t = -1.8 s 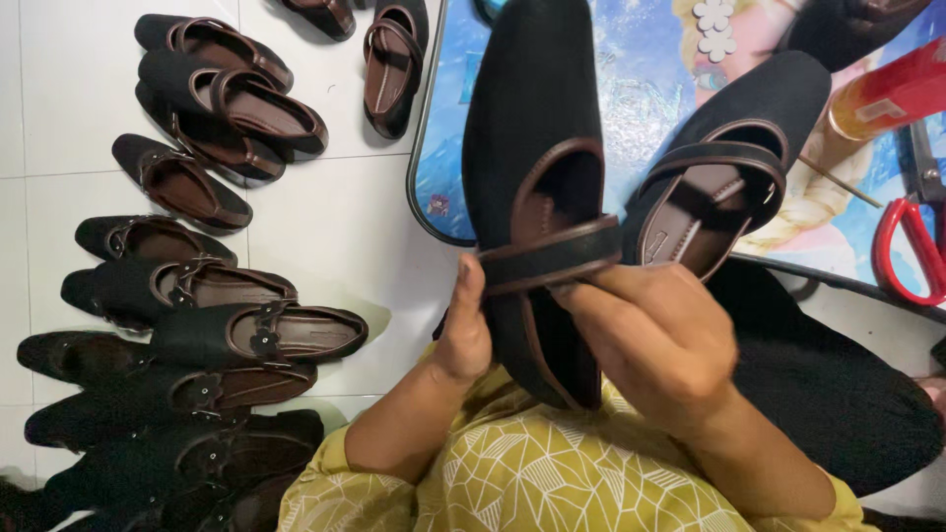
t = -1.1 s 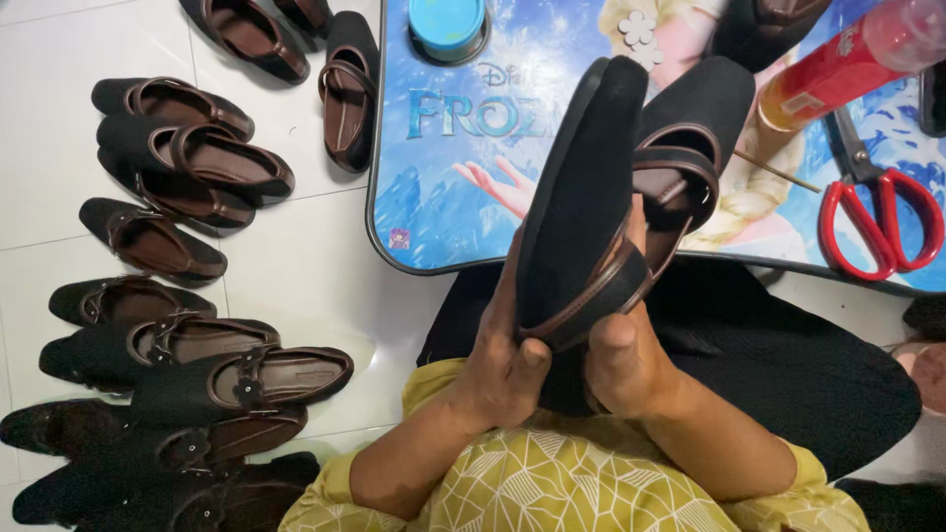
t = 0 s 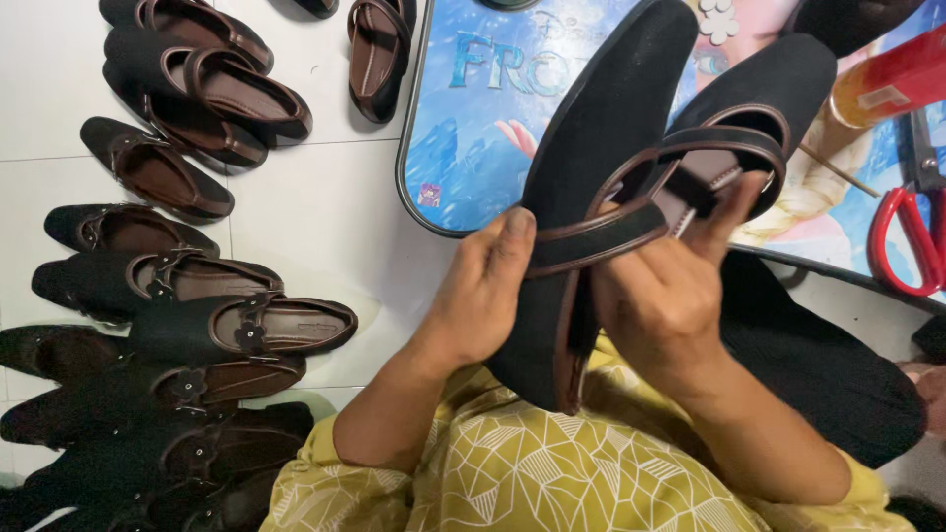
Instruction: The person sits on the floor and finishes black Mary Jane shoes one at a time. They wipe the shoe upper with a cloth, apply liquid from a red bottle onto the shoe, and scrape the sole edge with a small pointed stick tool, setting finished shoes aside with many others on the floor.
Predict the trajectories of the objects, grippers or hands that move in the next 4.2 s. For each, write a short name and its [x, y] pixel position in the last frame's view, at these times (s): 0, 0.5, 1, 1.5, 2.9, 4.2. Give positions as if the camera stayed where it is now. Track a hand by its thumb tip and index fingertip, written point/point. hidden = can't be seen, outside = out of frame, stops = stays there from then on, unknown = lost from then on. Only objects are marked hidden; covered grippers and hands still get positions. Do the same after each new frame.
black Mary Jane shoe with brown trim: [588, 207] [554, 186] [584, 191] [501, 160] [542, 197] [538, 193]
small white cloth: hidden [678, 277] [679, 280] [679, 283] [566, 274] hidden
thin pointed stick tool: [840, 171] [840, 171] [840, 171] [840, 171] [840, 171] [794, 153]
left hand: [501, 217]/[513, 257] [445, 193]/[507, 191] [484, 196]/[523, 191] [419, 168]/[427, 136] [462, 189]/[562, 198] [577, 268]/[489, 146]
right hand: [603, 254]/[580, 251] [704, 309]/[708, 271] [564, 320]/[544, 282] [687, 298]/[670, 268] [579, 325]/[561, 309] [813, 177]/[827, 158]

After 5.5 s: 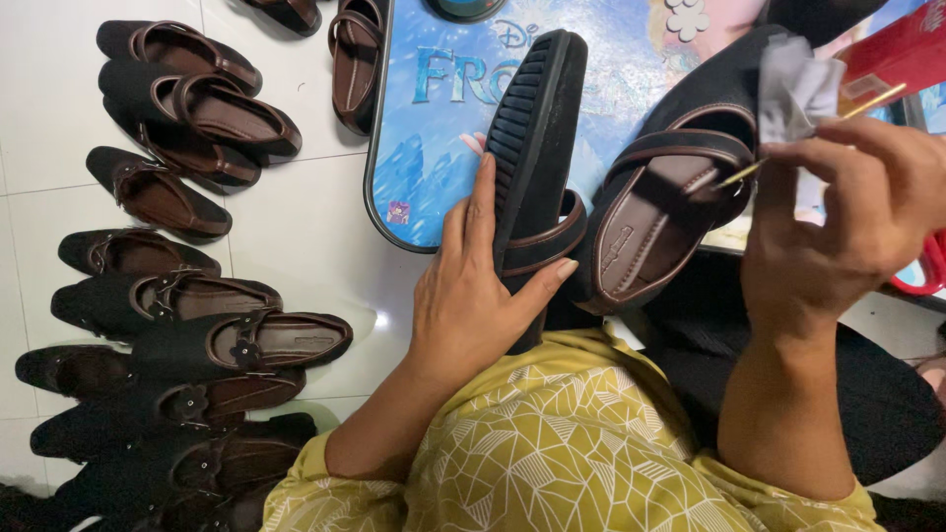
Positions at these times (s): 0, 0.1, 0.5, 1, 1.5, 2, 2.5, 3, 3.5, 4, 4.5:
black Mary Jane shoe with brown trim: [535, 192] [536, 189] [516, 196] [470, 203] [530, 224] [542, 214] [541, 214] [525, 232] [517, 233] [510, 232] [507, 231]
small white cloth: [795, 92] [781, 122] [776, 121] [766, 117] [657, 270] [519, 263] [513, 262] [550, 197] [670, 168] [702, 180] [747, 196]
thin pointed stick tool: [810, 136] [826, 163] [848, 135] [754, 198] [654, 264] [547, 334] [542, 334] [582, 287] [737, 197] [620, 193] [575, 173]
left hand: [567, 271]/[475, 157] [566, 270]/[473, 157] [536, 276]/[444, 175] [484, 311]/[421, 210] [508, 336]/[483, 228] [503, 334]/[497, 230] [505, 330]/[500, 224] [496, 324]/[486, 227] [484, 320]/[473, 228] [476, 318]/[466, 228] [473, 318]/[461, 228]
right hand: [784, 155]/[793, 155] [833, 173]/[837, 156] [875, 158]/[880, 145] [748, 183]/[772, 161] [653, 238]/[662, 214] [557, 287]/[520, 257] [563, 279]/[530, 251] [588, 210]/[560, 178] [688, 153]/[720, 137] [642, 223]/[633, 147] [599, 194]/[591, 172]

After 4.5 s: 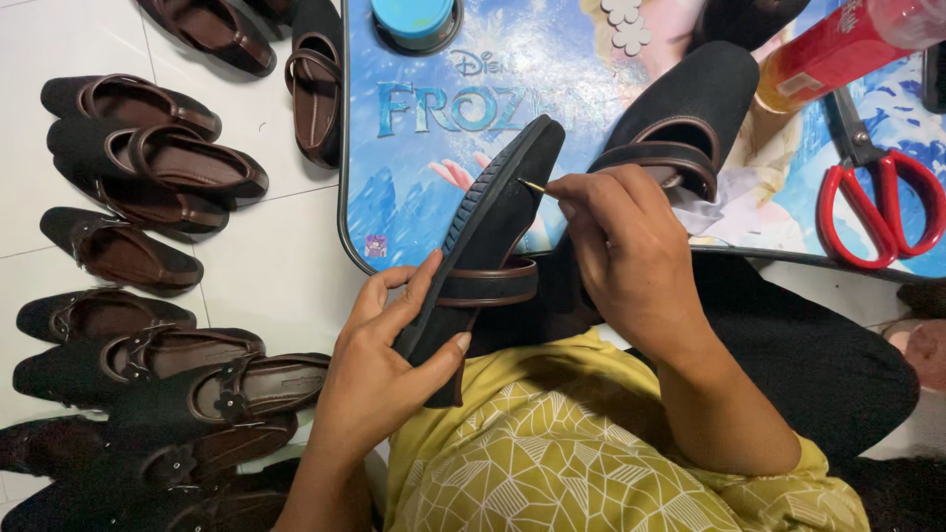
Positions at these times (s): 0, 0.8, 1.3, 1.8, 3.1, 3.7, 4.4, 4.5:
right hand: [570, 207]/[559, 187] [563, 211]/[559, 189] [562, 208]/[547, 188] [567, 207]/[553, 185] [547, 218]/[550, 187] [556, 211]/[560, 189] [560, 205]/[554, 192] [546, 220]/[555, 190]

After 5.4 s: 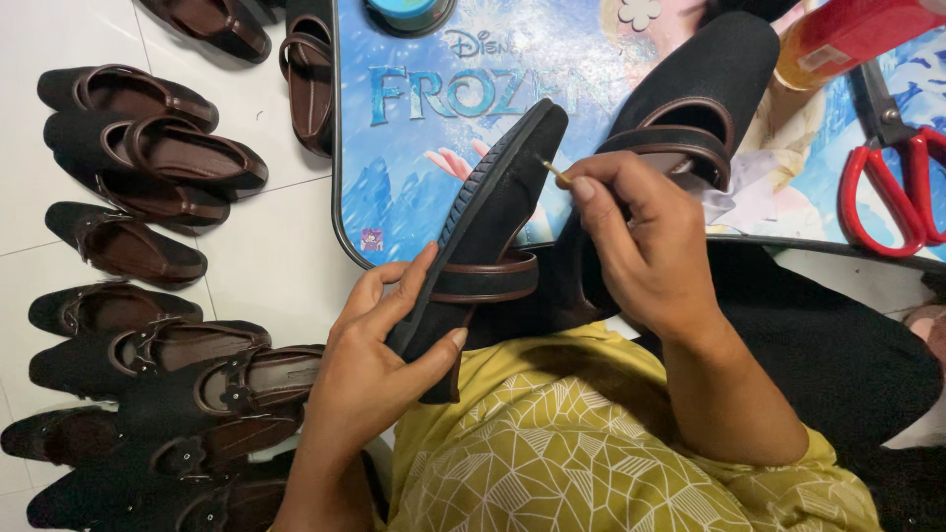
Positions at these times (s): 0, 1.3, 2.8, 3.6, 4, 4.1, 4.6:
black Mary Jane shoe with brown trim: [482, 244] [428, 239] [512, 202] [513, 42] outside outside outside
small white cloth: [720, 192] [686, 189] [581, 209] [704, 244] [723, 231] [745, 232] [725, 224]
thin pointed stick tool: [557, 173] hidden hidden [818, 229] [815, 252] [811, 254] [795, 221]
left hand: [458, 337]/[434, 247] [384, 305]/[450, 352] [443, 242]/[524, 249] [446, 84]/[521, 76] outside outside outside
right hand: [582, 184]/[571, 182] [678, 193]/[721, 157] [576, 238]/[584, 219] [778, 252]/[772, 245] [764, 257]/[785, 222] [757, 263]/[790, 214] [754, 227]/[757, 212]

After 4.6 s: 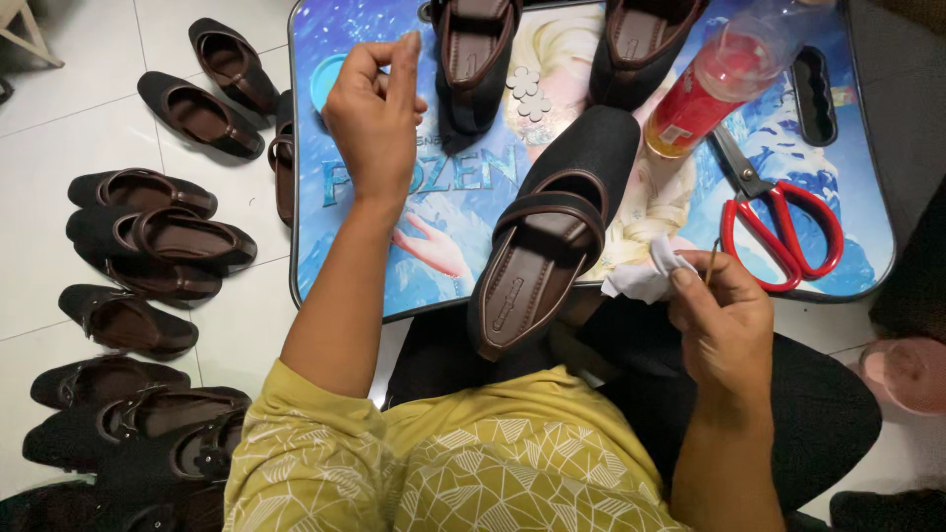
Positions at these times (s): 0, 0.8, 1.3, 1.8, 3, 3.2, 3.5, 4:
black Mary Jane shoe with brown trim: [476, 56] [322, 33] [245, 21] [278, 12] stops
small white cloth: [645, 272] [691, 264] hidden hidden [679, 289] [682, 275] [684, 264] [627, 299]
thin pointed stick tool: [711, 266] [766, 249] hidden hidden hidden [778, 265] [767, 257] [777, 277]
black Mary Jane shoe with brown trim: [282, 158] [282, 158] [282, 158] [303, 169] hidden hidden hidden hidden
right hand: [678, 274]/[678, 260] [724, 260]/[721, 255] [705, 253]/[710, 255] [526, 311]/[529, 309] [729, 292]/[724, 277] [735, 276]/[733, 263] [724, 267]/[731, 251] [707, 286]/[730, 245]

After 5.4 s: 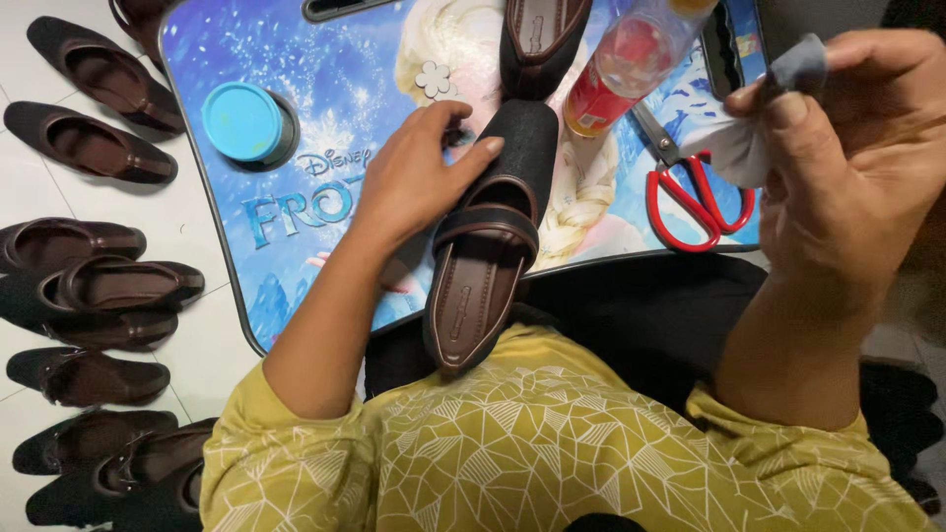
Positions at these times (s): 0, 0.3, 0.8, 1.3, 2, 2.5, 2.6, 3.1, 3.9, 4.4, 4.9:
black Mary Jane shoe with brown trim: [491, 236] [498, 247] [516, 282] [527, 278] [528, 282] [497, 240] [498, 238] [495, 245] [497, 240] [482, 235] [481, 232]
small white cloth: [761, 118] [718, 127] [583, 208] [523, 292] [568, 266] [578, 211] [568, 225] [461, 216] [559, 216] [555, 205] [555, 205]
thin pointed stick tool: hidden [852, 138] [695, 264] [570, 363] [599, 269] [615, 219] [617, 210] [500, 225] [594, 201] [494, 277] [499, 284]
left hand: [493, 150]/[461, 112] [528, 169]/[509, 131] [542, 278]/[516, 207] [548, 296]/[551, 204] [549, 287]/[547, 208] [428, 93]/[458, 104] [420, 88]/[456, 112] [435, 98]/[445, 101] [430, 96]/[440, 115] stops
right hand: [779, 110]/[812, 86] [748, 116]/[763, 92] [594, 211]/[593, 190] [549, 266]/[553, 246] [572, 233]/[577, 221] [599, 201]/[597, 187] [575, 208]/[573, 193] [491, 229]/[475, 212] [573, 210]/[569, 184] [474, 314]/[470, 234] [488, 304]/[485, 243]

